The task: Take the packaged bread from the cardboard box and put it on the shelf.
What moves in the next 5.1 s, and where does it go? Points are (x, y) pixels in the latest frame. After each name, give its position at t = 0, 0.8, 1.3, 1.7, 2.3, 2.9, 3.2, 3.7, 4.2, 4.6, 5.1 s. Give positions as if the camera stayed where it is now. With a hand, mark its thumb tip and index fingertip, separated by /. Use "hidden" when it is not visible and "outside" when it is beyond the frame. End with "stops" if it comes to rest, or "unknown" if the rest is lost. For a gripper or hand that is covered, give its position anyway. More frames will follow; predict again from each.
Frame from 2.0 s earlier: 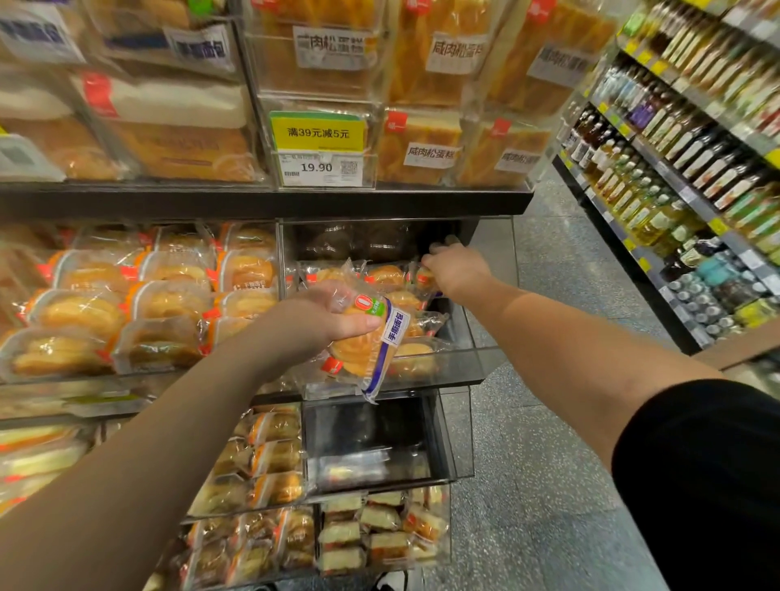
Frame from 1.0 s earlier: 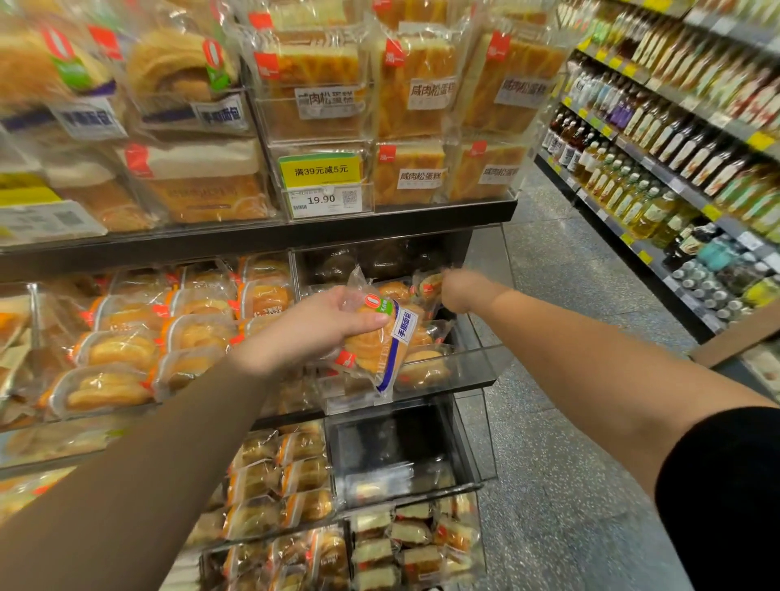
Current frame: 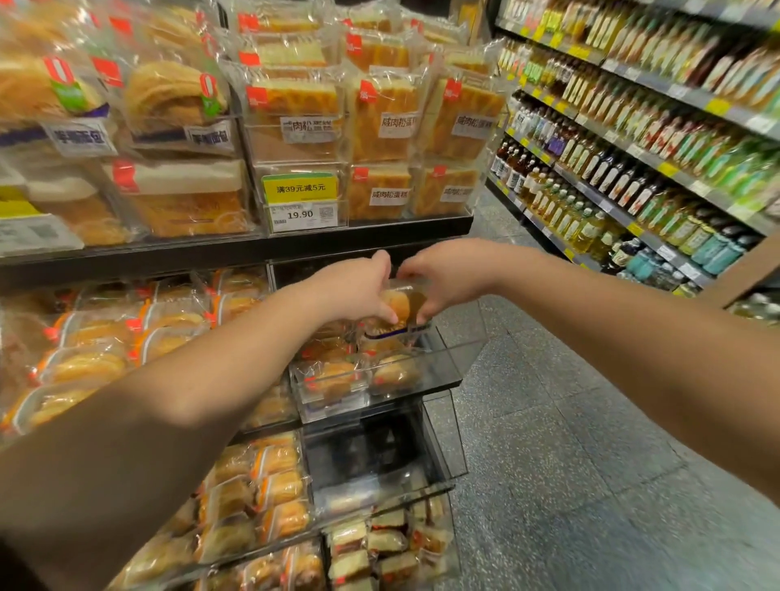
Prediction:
bread pack with purple stripe: (397, 308) (429, 315) (407, 315) (406, 314) (411, 318) stops
left hand: (398, 318)/(388, 275) (392, 339)/(378, 309) (381, 337)/(369, 309) (378, 333)/(365, 315) (363, 321)/(351, 302) outside unknown
right hand: (414, 321)/(398, 274) (426, 305)/(431, 307) (422, 318)/(403, 301) (422, 323)/(405, 299) (426, 296)/(414, 283) outside outside unknown

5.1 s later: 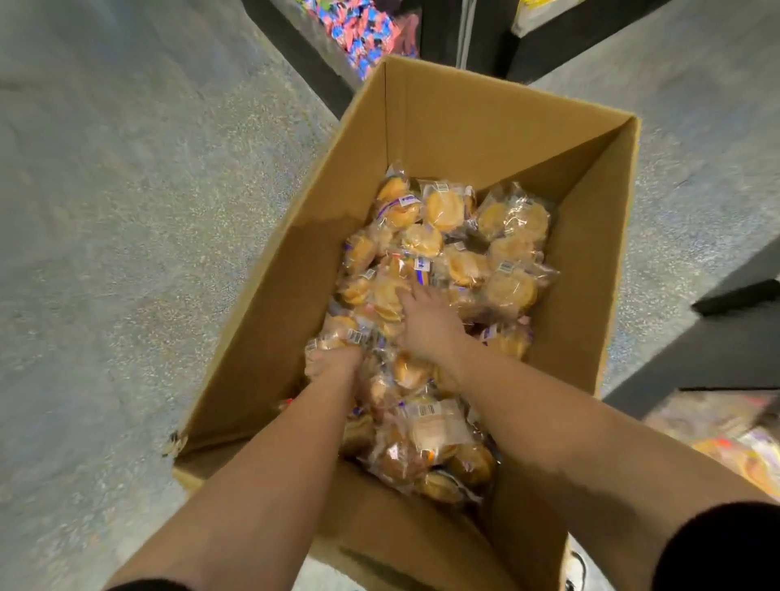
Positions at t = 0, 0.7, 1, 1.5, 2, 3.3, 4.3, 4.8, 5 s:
bread pack with purple stripe: (390, 296) (401, 296) (469, 300) outside hidden hidden hidden hidden hidden
bread pack with purple stripe: (340, 335) (342, 333) (381, 329) (762, 440) outside hidden hidden hidden hidden
left hand: (373, 350)/(325, 361) (360, 348)/(326, 354) (376, 348)/(378, 335) outside/(774, 449) unknown
right hand: (404, 335)/(401, 287) (399, 326)/(414, 287) (460, 310)/(467, 298) outside unknown

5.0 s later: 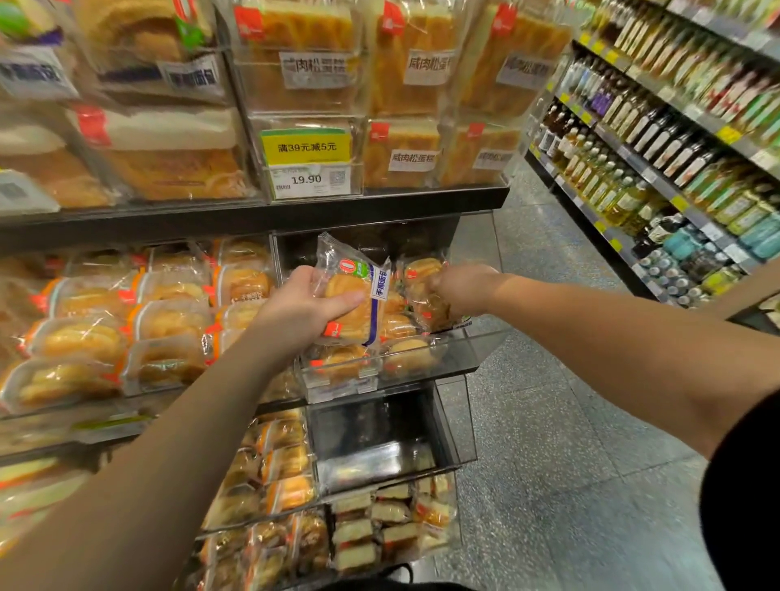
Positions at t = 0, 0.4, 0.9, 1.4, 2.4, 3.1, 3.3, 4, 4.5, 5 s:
bread pack with purple stripe: (351, 296) (361, 293) (374, 292) (451, 294) (454, 329) (446, 329) (446, 327) (451, 315) hidden hidden
left hand: (369, 290)/(331, 278) (374, 290)/(338, 276) (389, 291)/(357, 272) (451, 314)/(435, 271) (435, 331)/(427, 323) (434, 331)/(427, 332) (430, 329)/(423, 332) (437, 337)/(432, 320) (282, 392)/(286, 394) outside
right hand: (461, 305)/(430, 287) (460, 306)/(423, 289) (450, 291)/(440, 281) (464, 297)/(457, 275) (467, 322)/(456, 305) (483, 319)/(475, 313) (480, 322)/(474, 316) (486, 321)/(472, 303) (387, 395)/(396, 359) outside

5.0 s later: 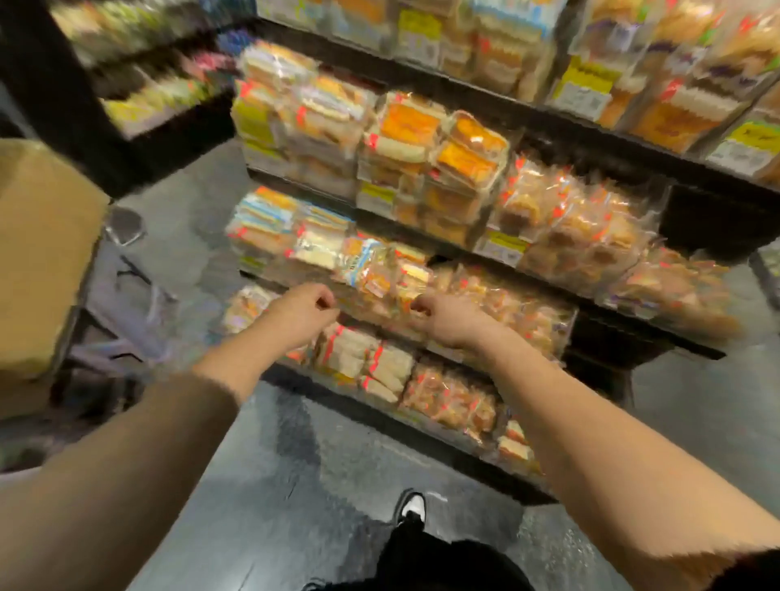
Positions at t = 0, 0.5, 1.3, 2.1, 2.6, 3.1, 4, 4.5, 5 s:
honey bun pack with orange stripe: hidden hidden hidden outside outside outside (118, 255) (356, 303) (511, 232)
honey bun pack with orange stripe: hidden hidden outside outside outside outside (36, 222) (278, 228) (427, 181)
left hand: (336, 310)/(333, 309) (58, 346)/(58, 355) outside outside outside outside outside/(34, 214) (256, 226)/(289, 218) (426, 169)/(437, 169)
right hand: (406, 320)/(411, 309) (145, 328)/(155, 314) outside outside outside outside (52, 245)/(120, 254) (331, 304)/(357, 302) (504, 221)/(517, 230)

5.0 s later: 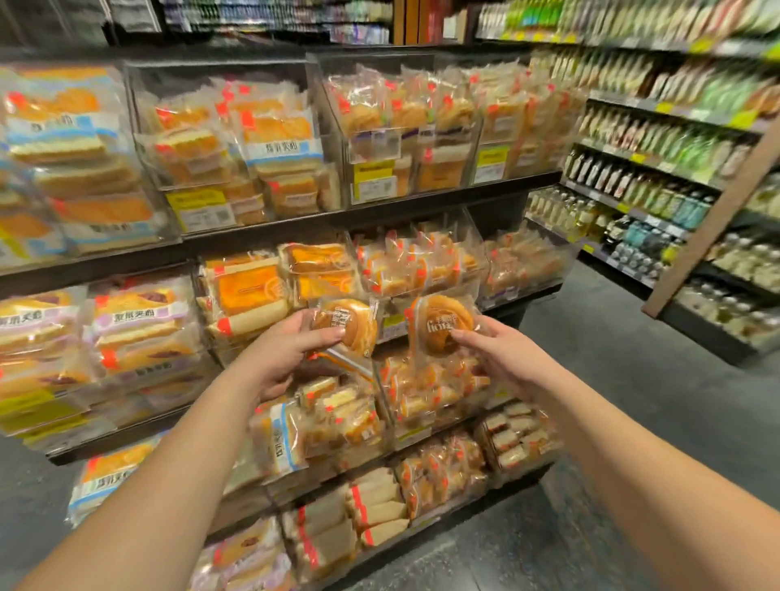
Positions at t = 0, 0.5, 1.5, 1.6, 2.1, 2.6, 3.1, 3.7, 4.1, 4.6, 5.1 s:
honey bun pack with orange stripe: (442, 325) (419, 241) (371, 238) (375, 238) (368, 237) (371, 235) stops
honey bun pack with orange stripe: (342, 334) (340, 260) (346, 245) (345, 245) (345, 250) (388, 246) (435, 229) (415, 232) (416, 229) (407, 229) (422, 225)
left hand: (348, 332)/(340, 316) (351, 249)/(331, 247) (357, 238)/(343, 237) (355, 239)/(341, 237) (355, 243)/(338, 243) (393, 237)/(384, 234) (404, 236)/(394, 232) (406, 243)/(391, 231) (406, 230)/(388, 229) (396, 232)/(380, 248) (412, 232)/(392, 247)
right hand: (448, 329)/(443, 319) (424, 237)/(431, 252) (375, 221)/(390, 234) (373, 237)/(390, 231) (366, 232)/(385, 232) (395, 233)/(387, 236) (444, 218)/(451, 236) (414, 229)/(429, 224) (430, 229)/(434, 222) (421, 223)/(423, 220) (441, 231)/(445, 217)

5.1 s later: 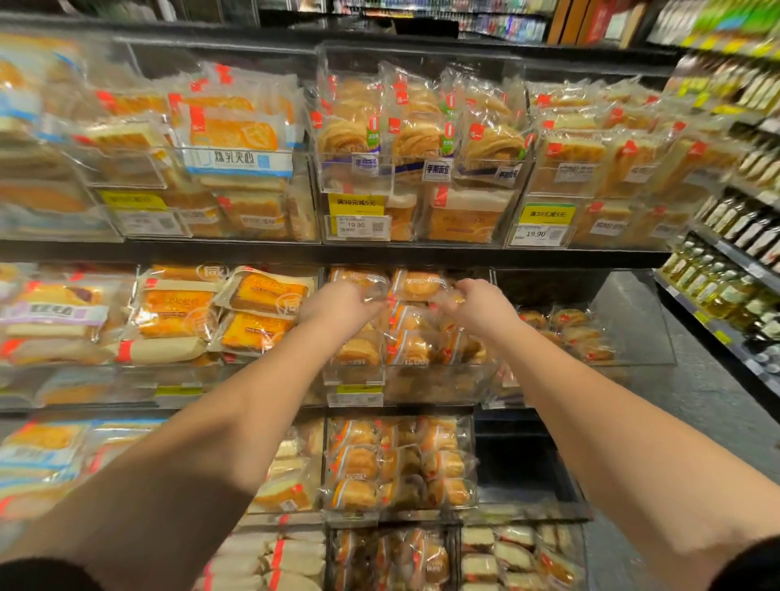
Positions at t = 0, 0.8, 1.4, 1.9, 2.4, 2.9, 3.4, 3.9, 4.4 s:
left hand: (387, 298)/(359, 309) outside unknown
right hand: (438, 302)/(457, 282) outside outside outside outside outside outside outside outside

